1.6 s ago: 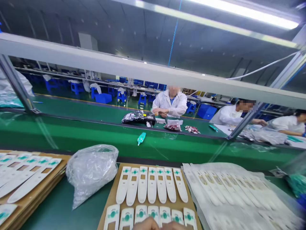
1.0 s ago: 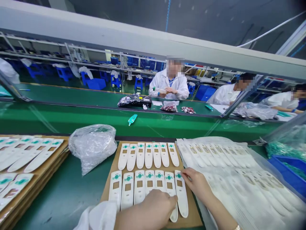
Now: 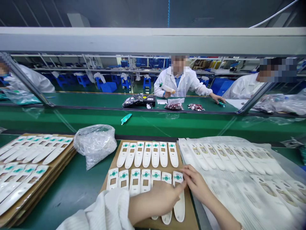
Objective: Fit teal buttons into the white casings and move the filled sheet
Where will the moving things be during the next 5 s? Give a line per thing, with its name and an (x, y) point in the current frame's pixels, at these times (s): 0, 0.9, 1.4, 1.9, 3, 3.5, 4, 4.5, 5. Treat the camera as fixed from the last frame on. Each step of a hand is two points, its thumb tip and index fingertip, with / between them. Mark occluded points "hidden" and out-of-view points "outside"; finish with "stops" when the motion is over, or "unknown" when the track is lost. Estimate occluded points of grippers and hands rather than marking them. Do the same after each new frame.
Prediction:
left hand: (177, 199)/(183, 181) (162, 188)/(164, 166) (161, 200)/(162, 201) (159, 199)/(161, 201) (156, 194)/(155, 165) (156, 202)/(155, 168) (151, 197)/(156, 175) (151, 192)/(156, 185) (151, 199)/(156, 189)
right hand: (184, 173)/(177, 172) (160, 183)/(159, 185) (168, 172)/(164, 173) (168, 173)/(165, 175) (156, 189)/(152, 187) (152, 189)/(146, 187) (148, 187)/(145, 187) (151, 181)/(148, 180) (154, 179)/(151, 178)

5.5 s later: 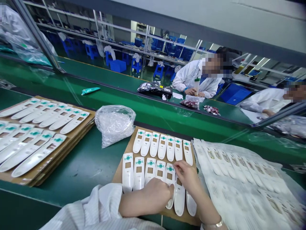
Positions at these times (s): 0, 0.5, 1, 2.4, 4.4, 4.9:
left hand: (166, 194)/(169, 192) (167, 198)/(168, 192) (169, 187)/(169, 163) (172, 195)/(169, 189) unknown
right hand: (176, 166)/(174, 168) (174, 167)/(170, 168) (174, 174)/(169, 172) (169, 183)/(164, 187) unknown

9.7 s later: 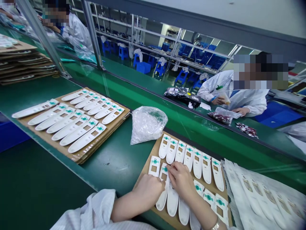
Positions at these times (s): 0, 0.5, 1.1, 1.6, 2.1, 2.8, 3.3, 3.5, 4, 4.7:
left hand: (162, 187)/(161, 187) (163, 188)/(160, 188) (162, 187)/(161, 190) (163, 187)/(161, 189) (170, 190)/(169, 186) (171, 173)/(175, 178) (171, 173)/(177, 180) (172, 172)/(178, 179) (170, 175)/(172, 183) (151, 171)/(151, 165)
right hand: (170, 169)/(166, 168) (171, 167)/(169, 170) (170, 167)/(169, 172) (170, 170)/(168, 171) (178, 170)/(172, 166) (173, 193)/(169, 196) (179, 195)/(168, 186) (180, 195)/(170, 188) (176, 192)/(167, 190) (160, 160)/(157, 162)

